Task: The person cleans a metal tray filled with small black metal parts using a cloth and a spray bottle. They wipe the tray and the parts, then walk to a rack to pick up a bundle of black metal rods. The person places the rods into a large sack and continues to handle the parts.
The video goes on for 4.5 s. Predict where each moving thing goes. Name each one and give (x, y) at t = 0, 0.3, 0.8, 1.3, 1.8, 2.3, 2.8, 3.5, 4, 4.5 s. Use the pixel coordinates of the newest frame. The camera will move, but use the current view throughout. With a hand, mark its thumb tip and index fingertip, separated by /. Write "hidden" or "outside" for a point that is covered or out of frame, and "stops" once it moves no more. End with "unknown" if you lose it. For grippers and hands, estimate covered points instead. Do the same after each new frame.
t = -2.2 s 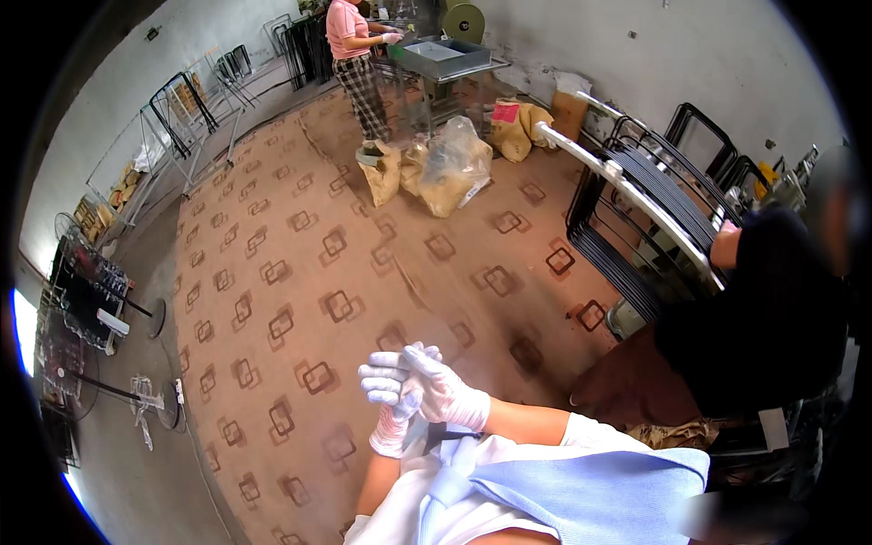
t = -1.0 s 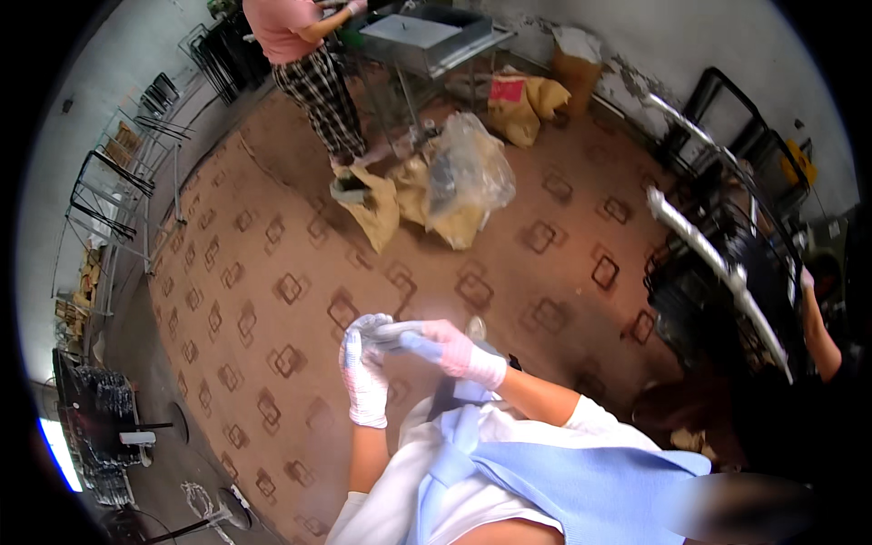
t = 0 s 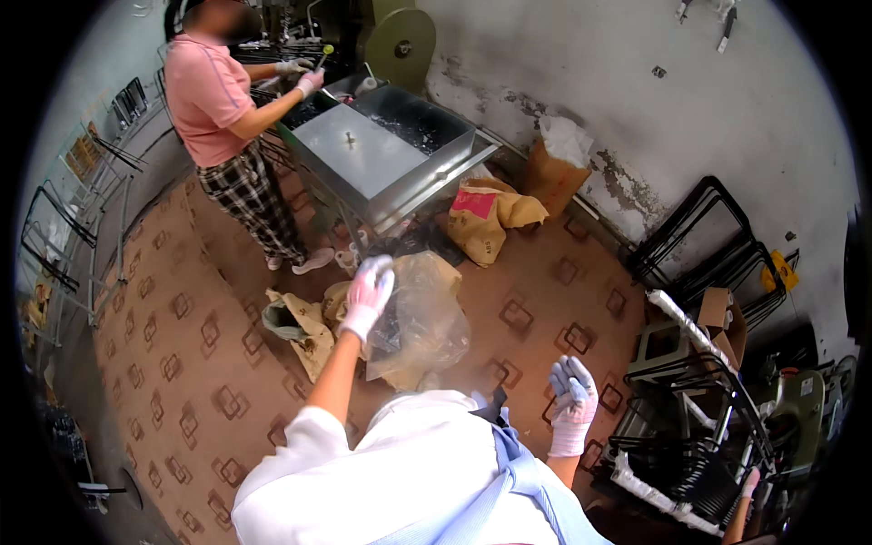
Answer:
grey sheet-metal lid with knob: (356, 146) (356, 146) (356, 146) (356, 146) (356, 146) (356, 146) (344, 166) (364, 127) (385, 117) (392, 115)
left hand: (388, 274)/(387, 264) (391, 199)/(375, 180) (375, 186)/(354, 172) (372, 193)/(352, 180) (371, 197)/(351, 181) (377, 207)/(353, 205) (410, 228)/(388, 228) (364, 198)/(358, 194) (363, 200)/(358, 204) (359, 200)/(351, 205)
right hand: (576, 379)/(571, 361) (552, 290)/(551, 273) (458, 153)/(453, 162) (427, 160)/(411, 158) (433, 162)/(431, 165) (366, 155)/(361, 150) (329, 150)/(328, 150) (345, 116)/(347, 117) (368, 105)/(368, 106) (377, 102)/(376, 103)

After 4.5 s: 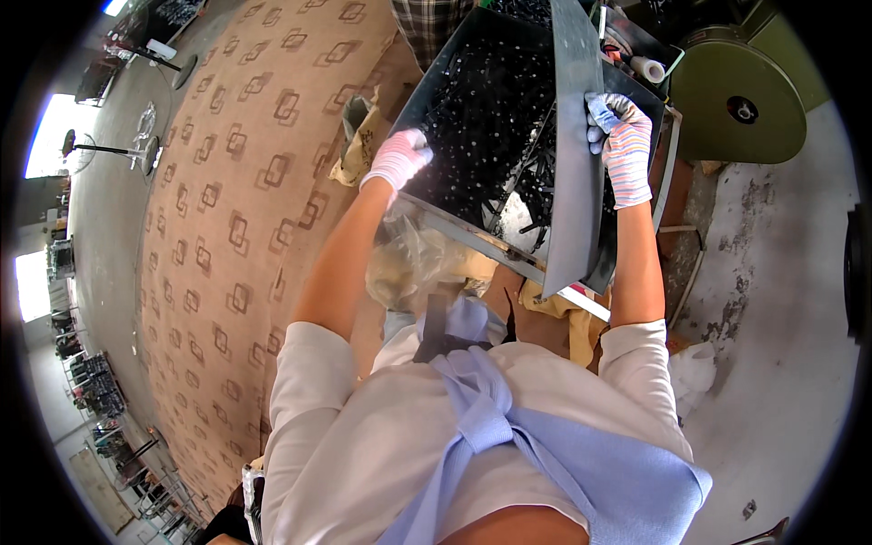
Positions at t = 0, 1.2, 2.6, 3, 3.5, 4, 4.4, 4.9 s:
grey sheet-metal lid with knob: (575, 140) (673, 235) (675, 265) (668, 269) (643, 253) (628, 249) (612, 236) (589, 223)
left hand: (429, 154)/(424, 145) (503, 117)/(499, 67) (486, 115)/(469, 118) (507, 118)/(497, 106) (490, 73)/(497, 71) (476, 87)/(486, 91) (463, 74)/(462, 63) (482, 70)/(476, 60)
right hand: (591, 101)/(590, 100) (690, 235)/(689, 239) (689, 266)/(690, 265) (682, 270)/(681, 270) (657, 255)/(656, 254) (645, 249)/(644, 250) (628, 233)/(627, 234) (597, 231)/(598, 228)

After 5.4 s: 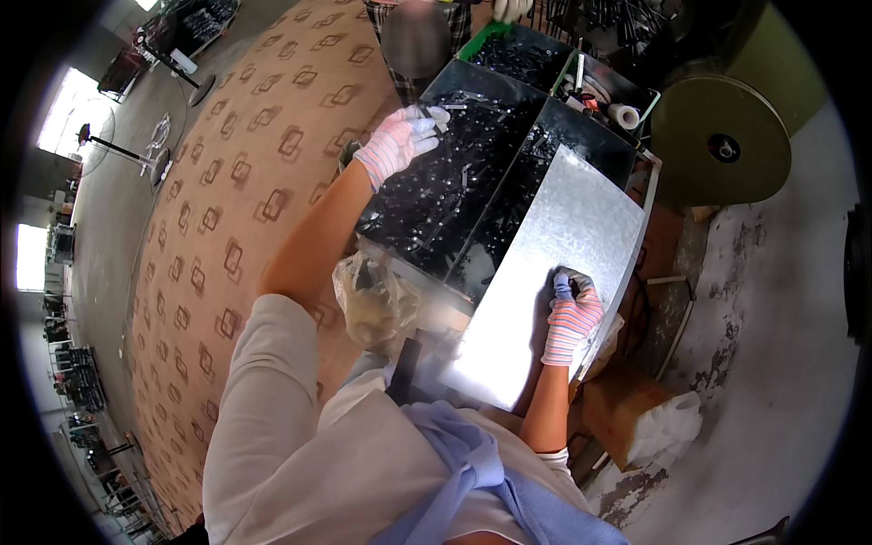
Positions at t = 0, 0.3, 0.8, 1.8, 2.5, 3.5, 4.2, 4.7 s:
small flat black metal link: hidden (448, 128) (453, 129) (461, 131) (452, 170) hidden hidden hidden
left hand: (431, 123)/(439, 114) (439, 153)/(444, 139) (438, 144)/(445, 124) (439, 149)/(448, 135) (434, 189)/(441, 177) (423, 148)/(420, 132) (426, 171)/(420, 151) (432, 155)/(425, 154)

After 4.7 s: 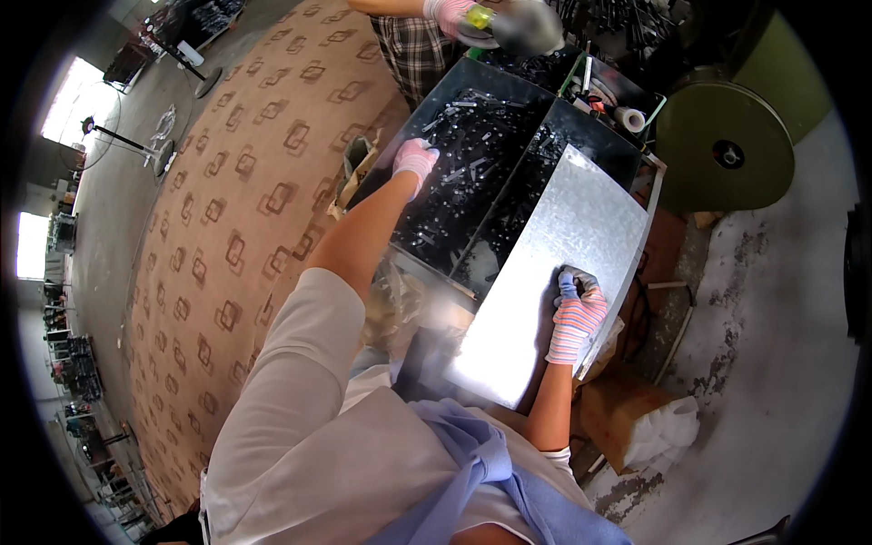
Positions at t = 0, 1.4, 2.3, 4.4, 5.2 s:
grey sheet-metal lid with knob: (550, 271) (554, 272) (554, 273) (470, 155) (467, 153)
left hand: (437, 152)/(430, 150) (425, 161)/(422, 163) (403, 113)/(409, 113) (377, 184)/(379, 157) (417, 278)/(433, 254)
right hand: (566, 275)/(566, 272) (565, 273)/(566, 271) (568, 271)/(569, 271) (465, 138)/(466, 136) (515, 278)/(520, 266)

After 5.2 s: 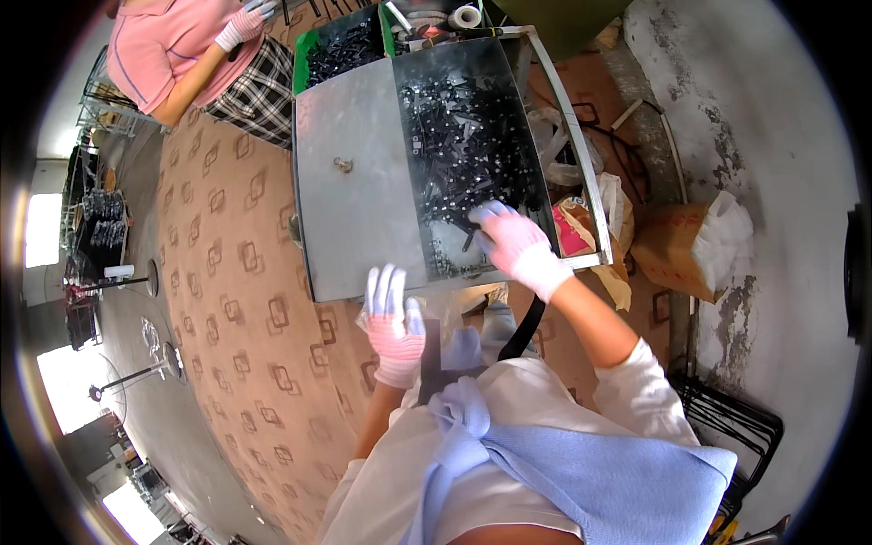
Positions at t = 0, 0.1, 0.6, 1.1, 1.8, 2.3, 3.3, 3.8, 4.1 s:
small black riveted metal bracket: hidden hidden (471, 195) (455, 222) (435, 238) (430, 219) (413, 202) (413, 196) (417, 186)
small black riveted metal bracket: hidden hidden hidden hidden hidden hidden hidden (482, 129) (497, 169)
left hand: (405, 302)/(399, 274) (422, 291)/(415, 261) (430, 250)/(417, 222) (453, 225)/(456, 216) (432, 249)/(434, 237) (428, 221)/(427, 216) (414, 215)/(426, 196) (422, 212)/(429, 195) (440, 193)/(443, 185)
right hand: (483, 232)/(479, 219) (470, 208)/(465, 196) (467, 193)/(470, 200) (503, 144)/(493, 150) (439, 125)/(438, 119) (477, 122)/(469, 126) (477, 179)/(474, 158) (479, 130)/(475, 130) (487, 173)/(477, 177)

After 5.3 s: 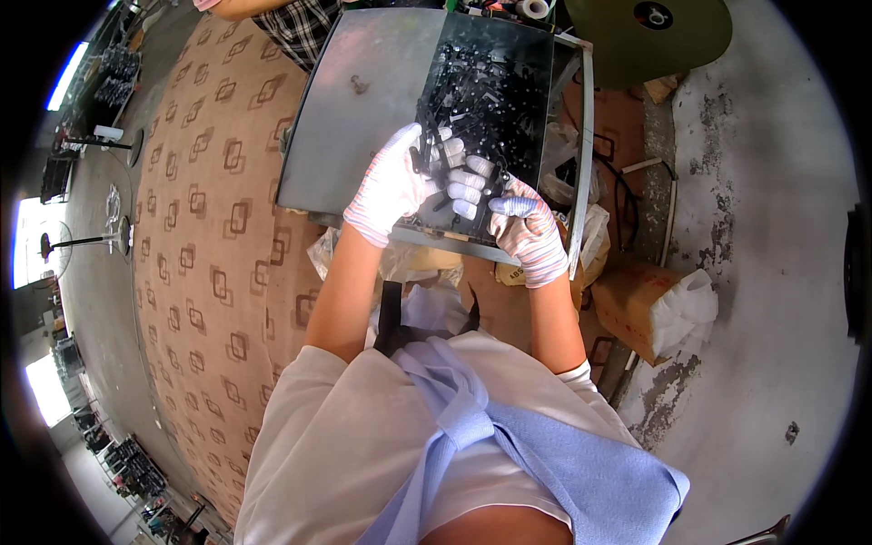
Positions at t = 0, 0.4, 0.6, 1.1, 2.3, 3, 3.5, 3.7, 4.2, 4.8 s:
small black riveted metal bracket: (490, 195) (499, 177) (511, 159) (489, 151) hidden hidden hidden hidden hidden hidden
left hand: (414, 127)/(448, 130) (424, 112)/(444, 112) (462, 140)/(467, 148) (473, 122)/(467, 133) (297, 247)/(302, 228) (194, 364)/(206, 363) (170, 364)/(166, 354) (165, 342)/(158, 333) (70, 379)/(67, 376) (74, 423)/(76, 428)
right hand: (500, 196)/(473, 161) (531, 157)/(503, 135) (546, 154)/(531, 131) (523, 166)/(511, 148) (460, 215)/(469, 175) (179, 316)/(180, 317) (152, 316)/(154, 316) (115, 300)/(115, 304) (41, 346)/(40, 343) (59, 393)/(60, 392)

